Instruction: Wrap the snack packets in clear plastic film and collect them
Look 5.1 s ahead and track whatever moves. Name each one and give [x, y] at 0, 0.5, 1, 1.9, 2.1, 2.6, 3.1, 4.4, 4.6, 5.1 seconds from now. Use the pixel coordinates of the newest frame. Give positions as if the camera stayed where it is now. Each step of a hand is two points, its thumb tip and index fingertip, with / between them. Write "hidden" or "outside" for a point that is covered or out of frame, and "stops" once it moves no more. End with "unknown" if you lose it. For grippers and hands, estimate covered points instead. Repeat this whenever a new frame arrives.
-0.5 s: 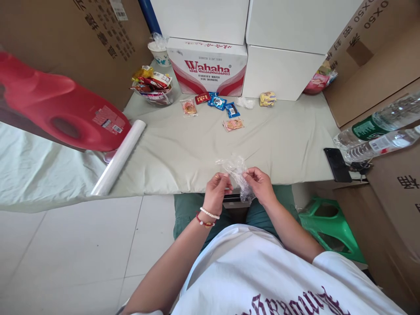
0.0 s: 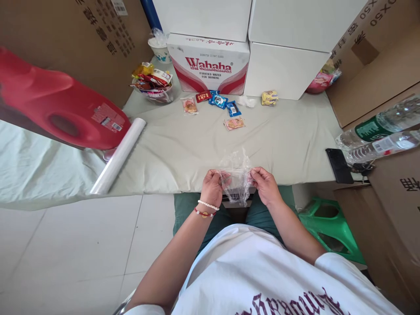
clear plastic film sheet: [236, 179] [234, 175] [230, 167] [230, 160] [229, 162] [225, 149] [226, 150] [219, 153] [216, 154] [213, 159]
left hand: [223, 169]/[219, 174] [232, 170]/[228, 176] [209, 154]/[210, 165] [208, 154]/[211, 153] [204, 146]/[205, 149] [196, 144]/[194, 144] [195, 151]/[201, 140] [203, 163]/[197, 154] [203, 169]/[201, 157] [188, 168]/[189, 158]
right hand: [251, 171]/[251, 175] [246, 168]/[247, 169] [250, 150]/[254, 155] [252, 149]/[251, 152] [253, 149]/[251, 151] [252, 149]/[251, 152] [253, 157]/[251, 156] [209, 186]/[204, 178] [216, 166]/[214, 159] [227, 161]/[228, 150]

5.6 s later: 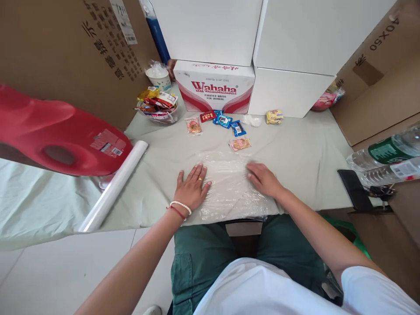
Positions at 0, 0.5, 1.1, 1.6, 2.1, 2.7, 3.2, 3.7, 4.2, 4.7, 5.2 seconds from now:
clear plastic film sheet: [230, 186] [229, 182] [229, 182] [229, 182] [229, 182] [230, 183] [224, 188] [220, 187] [220, 180] [222, 172] [219, 177]
blue snack packets: [238, 128] [235, 122] [230, 124] [225, 172] [223, 179] stops
left hand: [208, 182]/[208, 166] [209, 182]/[209, 164] [209, 182]/[209, 165] [210, 182]/[208, 166] [210, 182]/[208, 166] [194, 207]/[209, 193] [201, 197]/[206, 181] [198, 171]/[199, 174] [198, 210]/[212, 189] [200, 175]/[196, 175] [201, 175]/[195, 174]
right hand: [250, 172]/[245, 165] [237, 127]/[242, 124] [229, 131]/[233, 126] [226, 182]/[225, 169] [226, 188]/[222, 171] [247, 198]/[242, 197] [241, 179]/[237, 182] [242, 180]/[240, 183] [236, 171]/[238, 178] [244, 160]/[244, 160] [222, 167]/[215, 168]

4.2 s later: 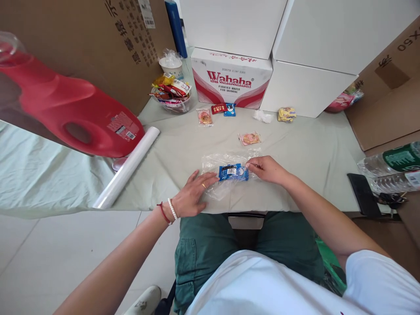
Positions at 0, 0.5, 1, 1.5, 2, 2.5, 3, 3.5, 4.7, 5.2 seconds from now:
clear plastic film sheet: [230, 172] [232, 165] [228, 169] [236, 175] [238, 173] [220, 171] [266, 145] [298, 127] [296, 119] [296, 119]
blue snack packets: [233, 172] [233, 172] [233, 172] [233, 175] [237, 173] [219, 171] [265, 146] [298, 128] [296, 119] [296, 119]
clear plastic bowl: [175, 103] [175, 103] [175, 103] [175, 103] [175, 103] [175, 103] [175, 103] [175, 103] [176, 99] [222, 120]
bunch of mostly red snack packets: [171, 90] [171, 90] [171, 90] [171, 90] [171, 90] [171, 90] [171, 90] [171, 90] [170, 89] [220, 106]
left hand: [206, 199]/[220, 181] [209, 166]/[204, 165] [209, 166]/[203, 165] [225, 168]/[229, 168] [234, 185]/[237, 170] [208, 193]/[214, 191] [198, 176]/[194, 167] [198, 177]/[191, 163] [182, 108]/[185, 111] [219, 118]/[218, 121]
right hand: [246, 165]/[247, 172] [253, 155]/[253, 156] [232, 160]/[224, 160] [238, 186]/[230, 183] [253, 172]/[253, 172] [212, 174]/[221, 167] unknown

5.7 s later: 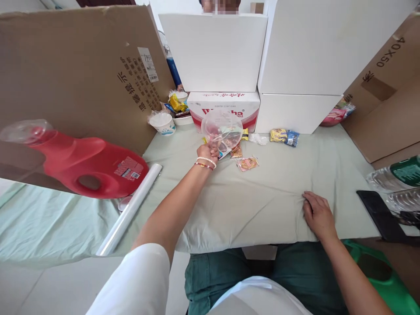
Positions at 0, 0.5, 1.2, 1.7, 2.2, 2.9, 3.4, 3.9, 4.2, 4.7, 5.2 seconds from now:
clear plastic bowl: [222, 130] [262, 202] [313, 146] [309, 147] stops
white square bowl: [183, 118] [183, 118] [183, 118] [182, 118] [182, 124] [200, 169] [225, 134] [255, 211] [281, 204] [323, 201] [287, 161]
bunch of yellow, blue and brown snack packets: [178, 106] [178, 106] [178, 106] [176, 106] [177, 113] [200, 157] [214, 157] [201, 151] stops
white paper cup with teal print: [163, 123] [163, 123] [163, 123] [163, 123] [163, 123] [163, 123] [163, 123] [163, 123] [163, 123] [167, 144] [180, 186]
whitish wad of plastic film: [159, 119] [159, 119] [159, 119] [159, 119] [159, 119] [159, 119] [159, 119] [159, 119] [159, 119] [163, 140] [175, 184]
right hand: [306, 202]/[302, 196] [287, 212]/[280, 202] [314, 149]/[311, 148] unknown

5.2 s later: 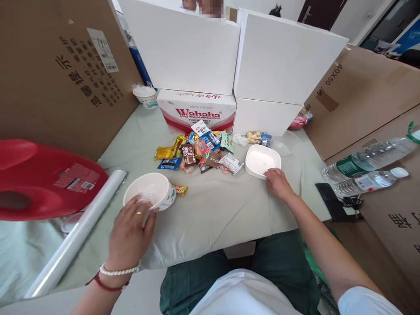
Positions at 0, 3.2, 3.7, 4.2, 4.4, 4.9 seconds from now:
wrapped yellow snack bundle: [254, 137] [291, 142] [282, 149] [282, 142] stops
white paper cup with teal print: [151, 194] [134, 184] stops
crumpled clear plastic film: [241, 139] [241, 139] [241, 139] [241, 139] [241, 139] [246, 150]
whitish wad of plastic film: [145, 192] [126, 183] stops
right hand: [269, 180]/[263, 177] [289, 137]/[287, 136] [282, 145]/[278, 136] [285, 142]/[289, 138] [265, 135]/[265, 132] [246, 148]/[248, 149]

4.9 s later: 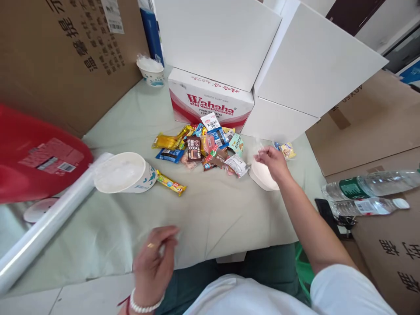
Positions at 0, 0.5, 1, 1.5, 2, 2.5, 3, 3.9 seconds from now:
white square bowl: [264, 173] [264, 173] [262, 152] stops
white paper cup with teal print: [126, 173] [126, 173] [126, 173] [128, 173] [219, 207] [211, 214] [211, 208] [354, 147]
crumpled clear plastic film: [258, 156] [227, 226] [213, 230] [246, 213] [246, 213] [246, 213] [246, 213] [270, 196]
whitish wad of plastic film: [117, 173] [117, 173] [117, 173] [120, 169] [213, 205] [214, 214] [241, 129] [240, 129]
left hand: [178, 234]/[179, 230] [231, 220]/[224, 212] [216, 223]/[196, 200] [138, 190]/[132, 178] [208, 236]/[219, 228] [198, 231]/[200, 213] [199, 234]/[209, 231] [265, 219]/[272, 213]
right hand: [258, 153]/[259, 154] [267, 205]/[265, 194] [247, 172]/[249, 162] [253, 199]/[258, 186] [217, 219]/[214, 194] [216, 226]/[210, 206] [243, 127]/[254, 117] [353, 156]/[352, 156]

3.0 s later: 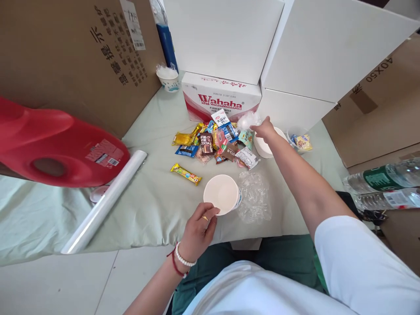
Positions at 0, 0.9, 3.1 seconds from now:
white paper cup with teal print: [222, 194] [377, 130] hidden
white paper cup with teal print: [169, 79] [169, 79] [155, 89]
crumpled clear plastic film: [254, 196] [281, 187] [265, 190]
left hand: [212, 216]/[220, 213] [276, 209]/[284, 203] [157, 108]/[156, 105]
right hand: [251, 119]/[261, 109] [376, 140]/[375, 140] [272, 210]/[269, 199]

